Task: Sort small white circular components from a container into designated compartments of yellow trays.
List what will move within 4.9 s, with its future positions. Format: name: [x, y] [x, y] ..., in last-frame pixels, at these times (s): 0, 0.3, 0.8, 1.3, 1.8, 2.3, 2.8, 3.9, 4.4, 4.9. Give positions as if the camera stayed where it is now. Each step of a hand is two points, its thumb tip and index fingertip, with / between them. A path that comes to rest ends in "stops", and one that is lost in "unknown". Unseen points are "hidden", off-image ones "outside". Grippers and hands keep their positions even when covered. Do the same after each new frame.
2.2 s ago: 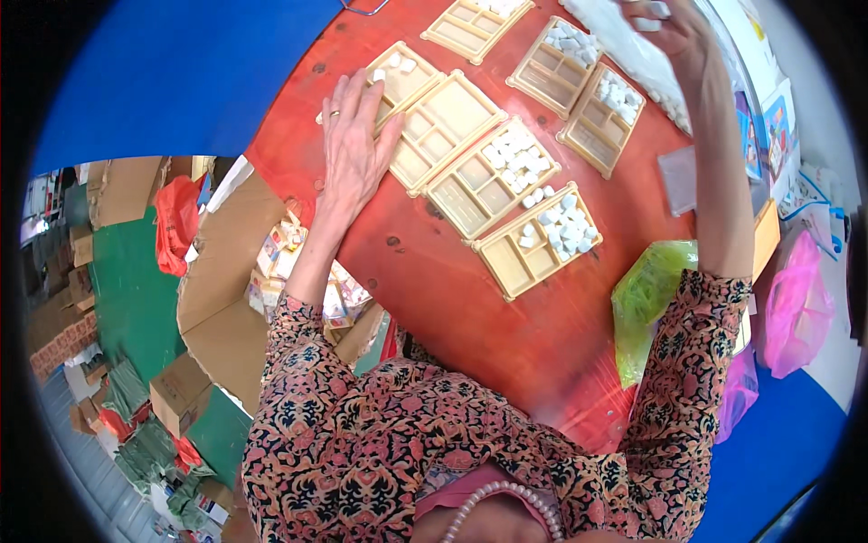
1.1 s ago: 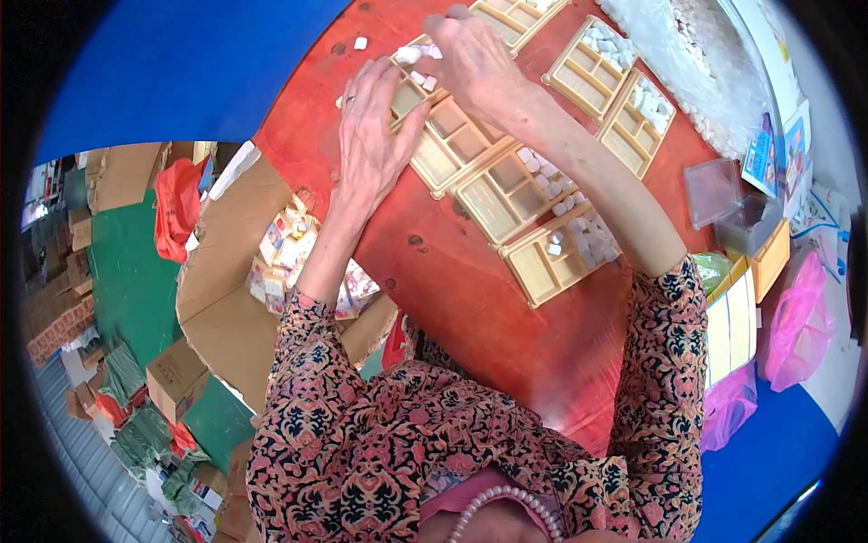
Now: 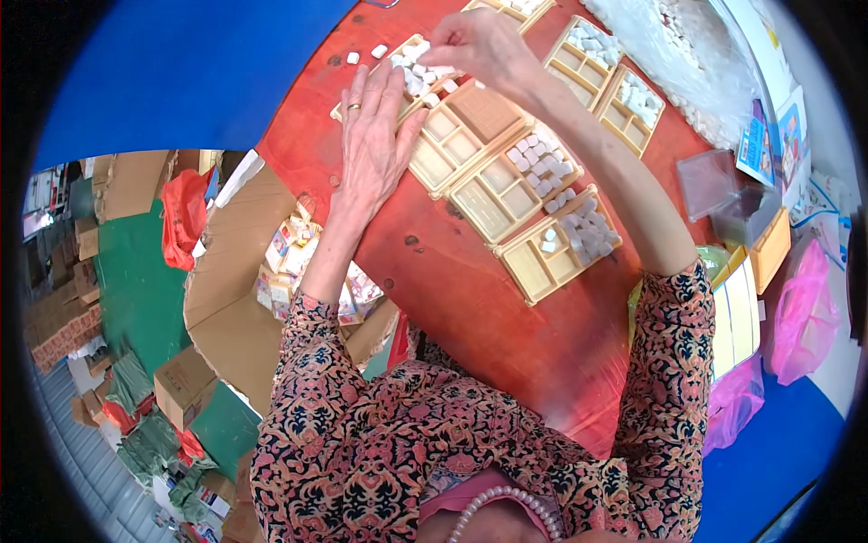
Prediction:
left hand: [427, 109]/[403, 70] [425, 112]/[405, 77] [424, 107]/[399, 70] [428, 107]/[411, 80] [424, 106]/[410, 81] [403, 107]/[393, 81] [400, 106]/[392, 93] [405, 106]/[390, 92] [407, 107]/[393, 88] [414, 112]/[398, 79]
right hand: [429, 59]/[441, 50] [443, 61]/[447, 56] [489, 82]/[506, 80] [462, 75]/[477, 73] [463, 84]/[472, 82] [440, 90]/[455, 74] [422, 69]/[430, 56] [420, 70]/[421, 65] [415, 66]/[413, 65] [372, 48]/[365, 31]

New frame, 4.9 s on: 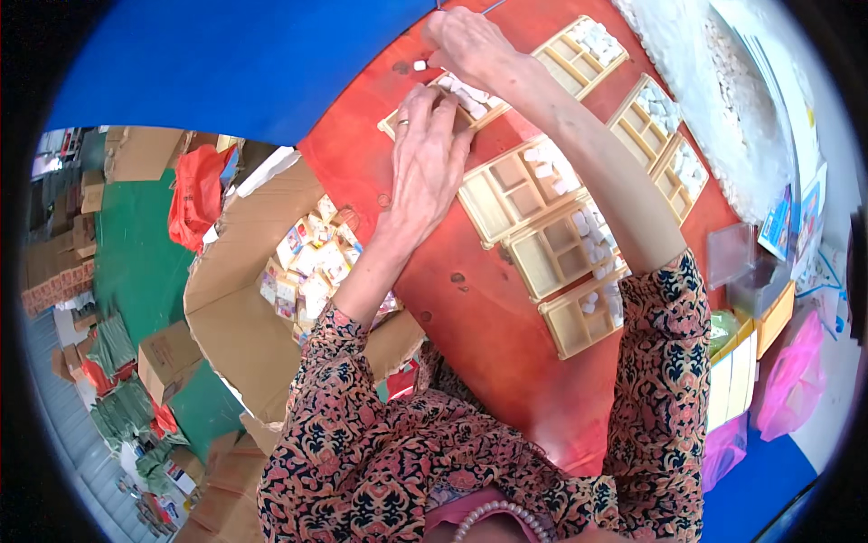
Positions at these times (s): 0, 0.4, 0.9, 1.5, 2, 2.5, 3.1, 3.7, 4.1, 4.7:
left hand: [464, 137]/[455, 100] [462, 131]/[455, 97] [454, 135]/[448, 100] [485, 134]/[480, 75] [478, 120]/[479, 86] [471, 120]/[468, 87] [473, 125]/[476, 108] [478, 126]/[485, 109] [481, 131]/[483, 99] [474, 130]/[482, 91]
right hand: [425, 59]/[420, 40] [399, 66]/[403, 65] [549, 98]/[555, 93] [542, 99]/[528, 89] [563, 110]/[564, 113] [558, 142]/[569, 132] [496, 82]/[497, 77] [503, 96]/[505, 87] [510, 92]/[494, 80] [602, 53]/[592, 43]

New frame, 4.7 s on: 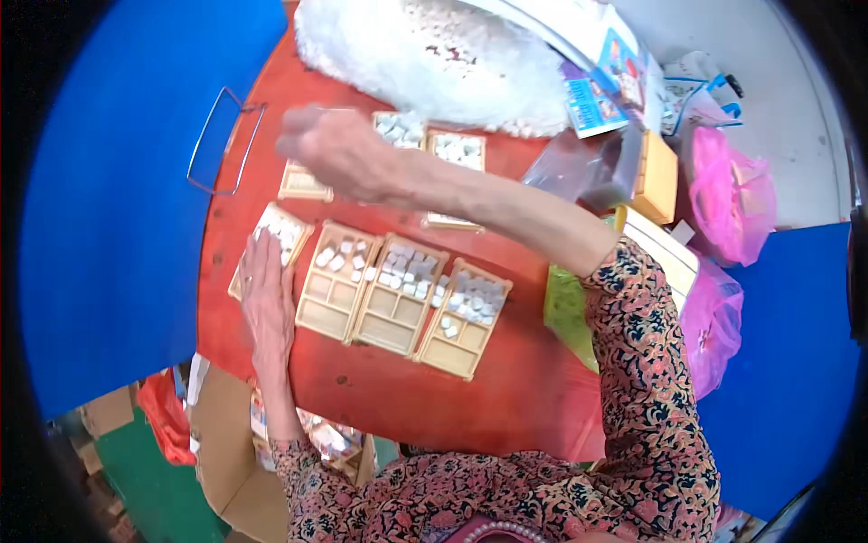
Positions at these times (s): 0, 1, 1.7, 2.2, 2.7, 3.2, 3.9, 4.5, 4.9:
handful of small white pieces: hidden hidden [365, 196] [340, 251] [351, 260] [350, 253] [345, 251] [330, 255] [333, 253]
left hand: [287, 267]/[271, 236] [279, 273]/[270, 260] [288, 265]/[278, 247] [357, 277]/[318, 237] [368, 283]/[319, 233] [359, 284]/[324, 230] [371, 296]/[326, 242] [364, 300]/[310, 250] [361, 301]/[313, 249]
right hand: [303, 151]/[291, 152] [459, 66]/[455, 63] [352, 202]/[350, 193] [340, 234]/[328, 219] [351, 245]/[350, 240] [378, 164]/[361, 164] [377, 280]/[348, 236] [363, 287]/[330, 240] [354, 271]/[327, 225]

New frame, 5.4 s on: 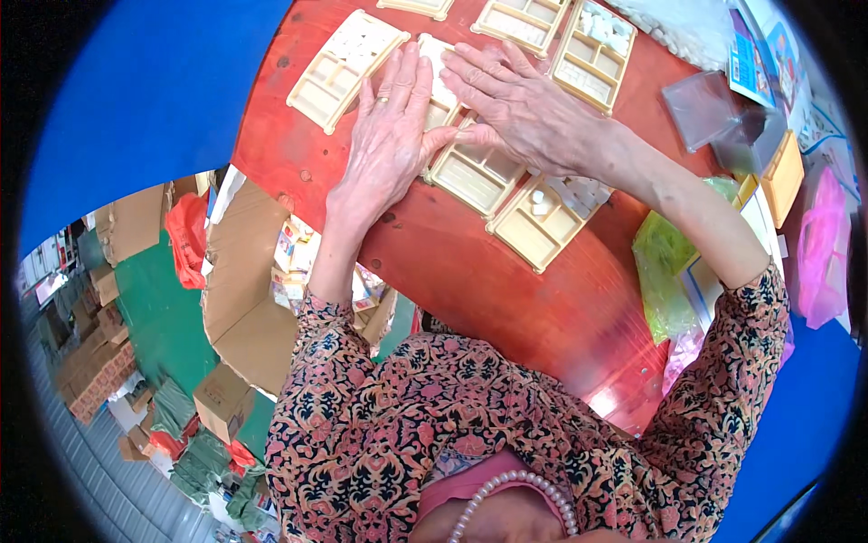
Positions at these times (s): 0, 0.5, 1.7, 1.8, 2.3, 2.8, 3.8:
right hand: [467, 131]/[446, 72] [495, 77]/[502, 71] [465, 47]/[470, 45] [465, 46]/[468, 44] [474, 52]/[473, 48] [473, 29]/[471, 21] [397, 45]/[395, 40]

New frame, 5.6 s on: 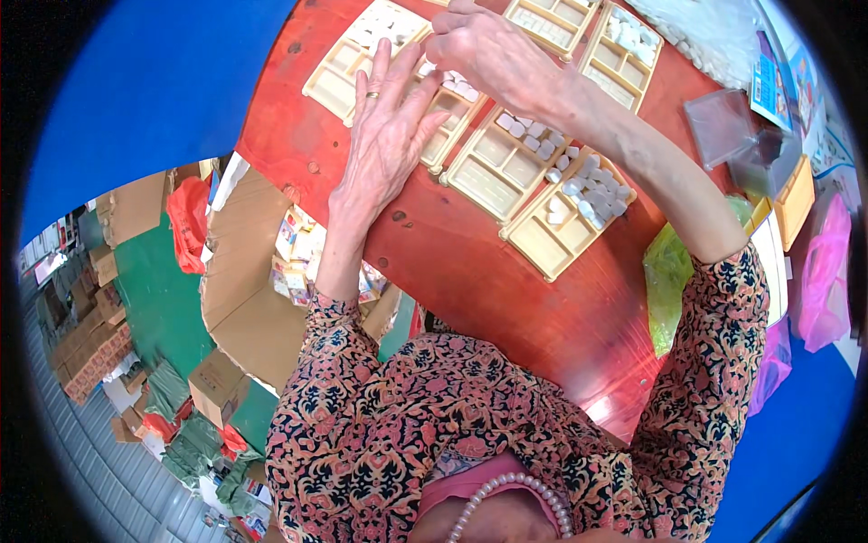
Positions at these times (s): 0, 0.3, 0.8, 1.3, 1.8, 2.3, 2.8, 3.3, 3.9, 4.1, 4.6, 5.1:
left hand: [446, 115]/[440, 78] [447, 111]/[435, 68] [473, 136]/[441, 53] [476, 147]/[443, 59] [478, 156]/[459, 73] [513, 197]/[524, 132] [514, 186]/[519, 126] [505, 173]/[502, 110] [527, 186]/[533, 101] [524, 192]/[530, 111] [522, 176]/[534, 104] [554, 202]/[573, 171]
right hand: [448, 58]/[437, 54] [453, 58]/[443, 53] [480, 44]/[477, 34] [474, 116]/[459, 48] [542, 88]/[534, 22] [557, 167]/[571, 138] [542, 163]/[553, 150] [533, 119]/[541, 108] [581, 94]/[589, 97] [602, 100]/[601, 103] [621, 163]/[624, 160] [612, 203]/[622, 178]

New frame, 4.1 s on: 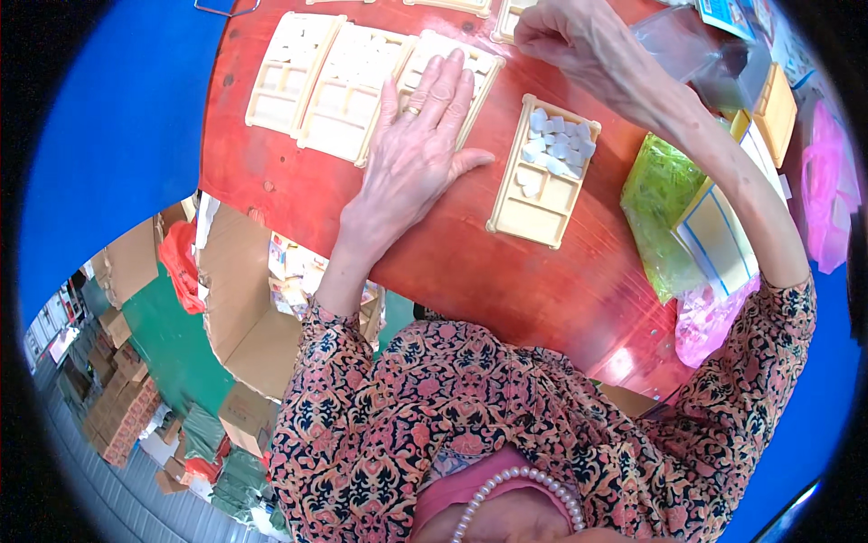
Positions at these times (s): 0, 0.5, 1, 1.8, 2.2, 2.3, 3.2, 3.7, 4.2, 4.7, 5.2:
left hand: [485, 158]/[469, 71] [479, 141]/[472, 63] [518, 160]/[529, 122] [531, 151]/[533, 143] [529, 160]/[542, 126] [550, 205]/[563, 120] [561, 228]/[597, 142] [538, 212]/[564, 141] [546, 209]/[567, 143] [529, 202]/[544, 130] [505, 139]/[514, 59]
right hand: [541, 40]/[542, 43] [579, 101]/[580, 96] [582, 148]/[586, 118] [556, 150]/[553, 129] [596, 119]/[603, 107] [604, 129]/[606, 120] [619, 132]/[629, 124] [606, 139]/[598, 111] [588, 161]/[585, 142] [581, 179]/[584, 172] [596, 59]/[604, 50]

